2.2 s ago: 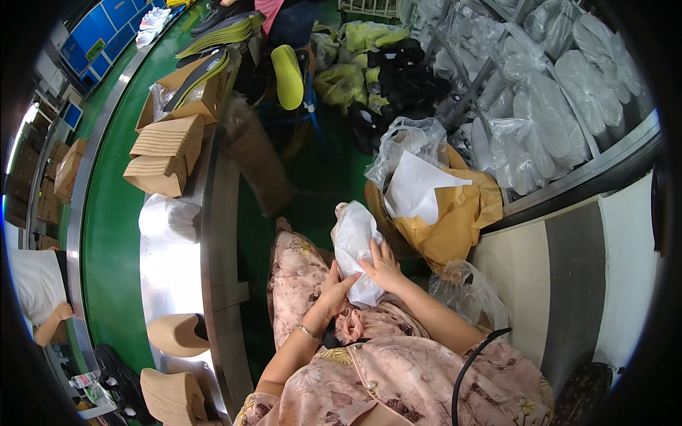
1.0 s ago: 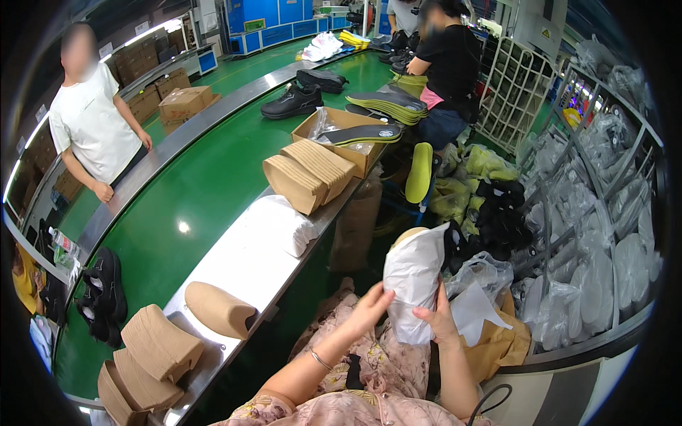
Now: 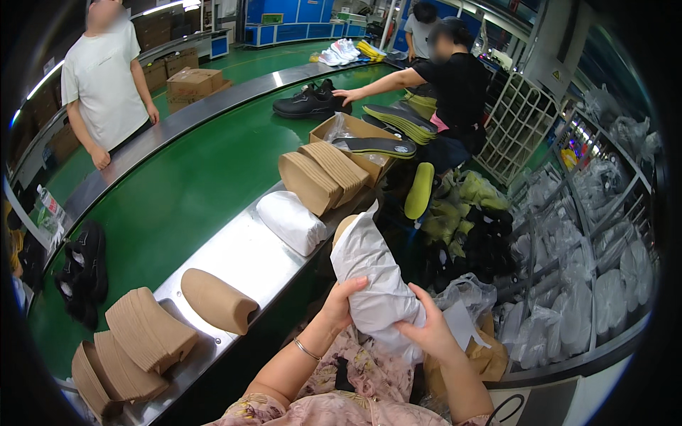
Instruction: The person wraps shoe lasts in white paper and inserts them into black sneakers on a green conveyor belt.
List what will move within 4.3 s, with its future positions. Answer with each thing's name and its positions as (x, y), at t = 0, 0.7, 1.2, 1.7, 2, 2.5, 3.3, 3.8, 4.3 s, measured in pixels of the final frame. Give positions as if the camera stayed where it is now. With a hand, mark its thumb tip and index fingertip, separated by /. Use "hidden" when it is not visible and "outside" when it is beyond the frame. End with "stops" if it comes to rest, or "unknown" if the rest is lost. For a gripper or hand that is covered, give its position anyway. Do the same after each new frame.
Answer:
white paper-wrapped shoe form: (373, 279) (373, 259) (364, 251) (335, 248) (330, 235) (400, 177) (334, 107) (299, 114) (309, 93)
left hand: (362, 280)/(375, 266) (358, 256)/(379, 245) (352, 263)/(366, 239) (333, 270)/(335, 237) (327, 245)/(334, 222) (364, 184)/(334, 168) (306, 82)/(309, 87) (269, 98)/(272, 101) (300, 97)/(308, 105)
right hand: (395, 331)/(408, 289) (404, 302)/(410, 294) (403, 288)/(407, 271) (389, 262)/(370, 259) (387, 286)/(394, 235) (408, 220)/(443, 193) (348, 131)/(361, 120) (310, 113)/(322, 112) (319, 100)/(336, 94)

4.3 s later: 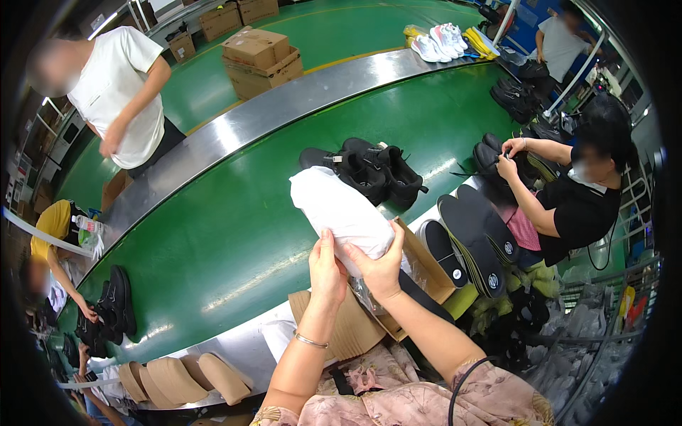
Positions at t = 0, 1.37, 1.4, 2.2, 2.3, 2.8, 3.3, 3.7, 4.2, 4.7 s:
white paper-wrapped shoe form: (341, 216) (473, 213) (474, 213) (461, 210) (459, 211) (470, 220) (455, 221) (380, 205) (316, 208) (307, 206)
black sneaker: (346, 173) (322, 176) (323, 176) (326, 178) (321, 187) (327, 195) (319, 201) (316, 193) (300, 203) (287, 204)
left hand: (322, 230)/(339, 228) (345, 181)/(340, 181) (346, 182)/(341, 182) (341, 186)/(342, 185) (340, 196)/(339, 195) (346, 194)/(344, 201) (243, 185)/(245, 195) (314, 188)/(314, 181) (308, 201)/(306, 196) (305, 203)/(303, 198)
right hand: (348, 247)/(385, 222) (475, 249)/(494, 229) (475, 250)/(495, 230) (472, 249)/(489, 226) (470, 250)/(488, 226) (478, 257)/(494, 237) (466, 262)/(486, 237) (392, 240)/(409, 209) (324, 225)/(324, 202) (317, 218)/(321, 206)

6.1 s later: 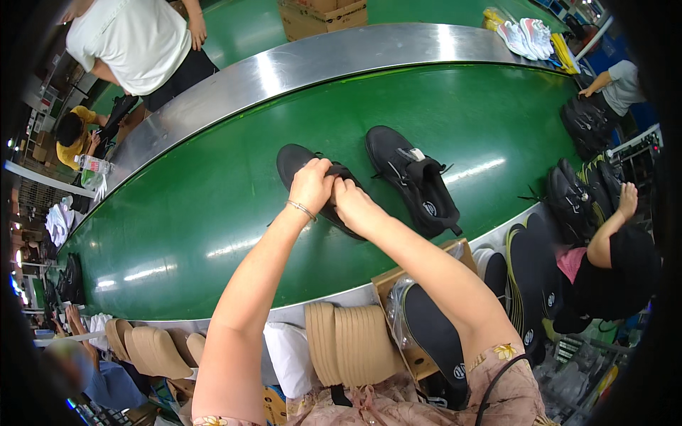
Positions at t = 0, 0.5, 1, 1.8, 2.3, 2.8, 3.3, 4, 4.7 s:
white paper-wrapped shoe form: (290, 359) (290, 359) (298, 347) (242, 341) (258, 337) (364, 305) (432, 243) (409, 215) (375, 201)
black sneaker: (314, 183) (316, 199) (324, 186) (291, 209) stops
black sneaker: (412, 180) (412, 180) (412, 180) (412, 180) (412, 180) (412, 180) (412, 180) (366, 179) (361, 175)
left hand: (332, 175)/(329, 170) (253, 314)/(247, 310) (306, 364)/(275, 351) (239, 341)/(257, 329) (219, 342)/(270, 292) (319, 254)/(358, 242) (410, 220)/(407, 215) (360, 193)/(362, 164) (370, 186)/(367, 178)
right hand: (343, 198)/(343, 184) (368, 227)/(361, 223) (343, 190)/(346, 190) (256, 345)/(264, 330) (290, 312)/(263, 310) (389, 365)/(440, 290) (444, 286)/(472, 256) (422, 240)/(439, 211) (376, 217)/(391, 201)

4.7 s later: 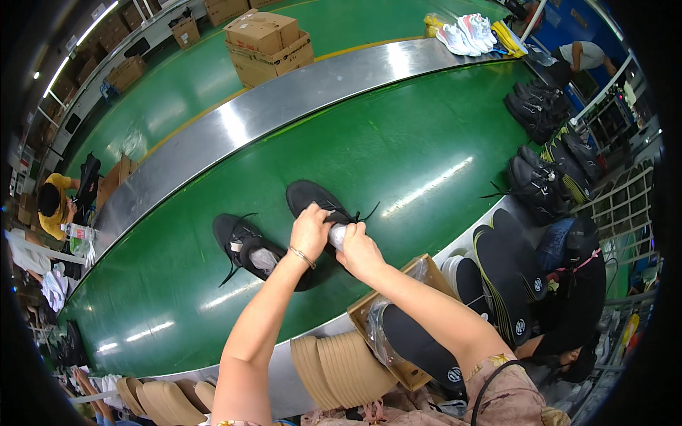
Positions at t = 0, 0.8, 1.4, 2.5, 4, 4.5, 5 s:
white paper-wrapped shoe form: (338, 235) hidden hidden (298, 264) stops
black sneaker: (323, 212) (315, 218) (314, 219) (299, 252) stops
brown cardboard shoe form: hidden hidden hidden hidden (310, 384) (302, 378) (287, 390)
left hand: (330, 223)/(326, 215) (324, 233)/(325, 224) (322, 240)/(325, 224) (242, 276)/(225, 258) (303, 317)/(279, 305) (321, 329)/(326, 330) (294, 344)/(306, 346)
right hand: (341, 250)/(353, 233) (333, 239)/(339, 239) (333, 234)/(340, 231) outside (330, 380)/(329, 373) (330, 366)/(332, 349) (308, 367)/(316, 347)

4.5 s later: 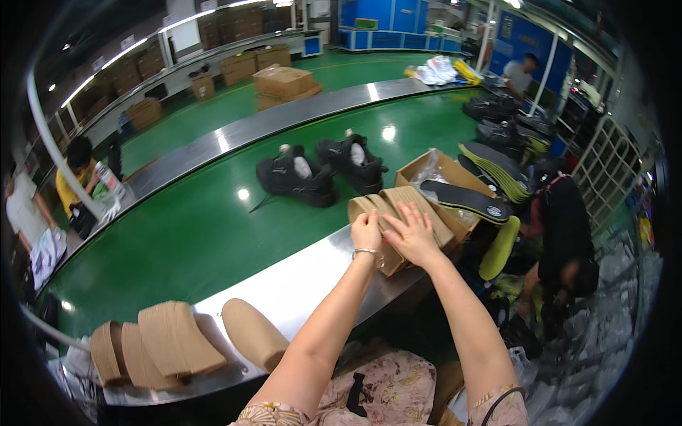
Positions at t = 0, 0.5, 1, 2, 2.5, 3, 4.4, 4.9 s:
brown cardboard shoe form: (368, 232) (359, 232) (366, 233) (474, 333) (447, 371) (430, 362) (498, 330) (473, 360)
white paper sheet: hidden (497, 396) (497, 396) (497, 396) (488, 406) (478, 404) (506, 375) (476, 393)
left hand: (372, 210)/(375, 218) (352, 222)/(361, 229) (354, 218)/(356, 232) (412, 299)/(422, 288) (417, 344)/(422, 346) (403, 340)/(406, 342) (462, 352)/(466, 348) (448, 367)/(455, 363)
right hand: (388, 235)/(386, 216) (367, 244)/(372, 219) (362, 235)/(372, 216) (434, 344)/(454, 306) (475, 391)/(477, 388) (474, 388)/(479, 396) (456, 391)/(451, 391) (460, 356)/(462, 350)

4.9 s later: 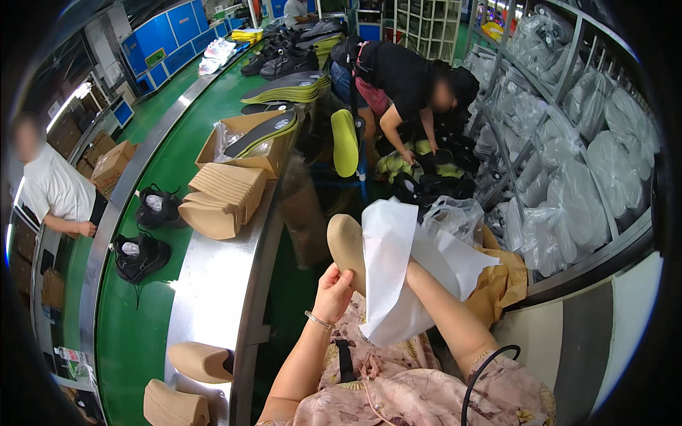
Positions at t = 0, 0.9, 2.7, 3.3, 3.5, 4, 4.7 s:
brown cardboard shoe form: (347, 250) (334, 242) (326, 226) (313, 246) (315, 247) (298, 248) (320, 238)
white paper sheet: (397, 272) (364, 285) (321, 234) (316, 270) (317, 268) (318, 266) (325, 242)
left hand: (349, 271)/(353, 263) (350, 279)/(352, 265) (336, 271)/(319, 250) (293, 262)/(311, 250) (294, 273)/(320, 251) (281, 283)/(316, 249) (311, 244)/(330, 235)
right hand: (363, 253)/(363, 246) (339, 281)/(343, 240) (318, 245)/(344, 180) (351, 234)/(339, 237) (352, 238)/(338, 237) (339, 235)/(333, 229) (371, 263)/(378, 239)

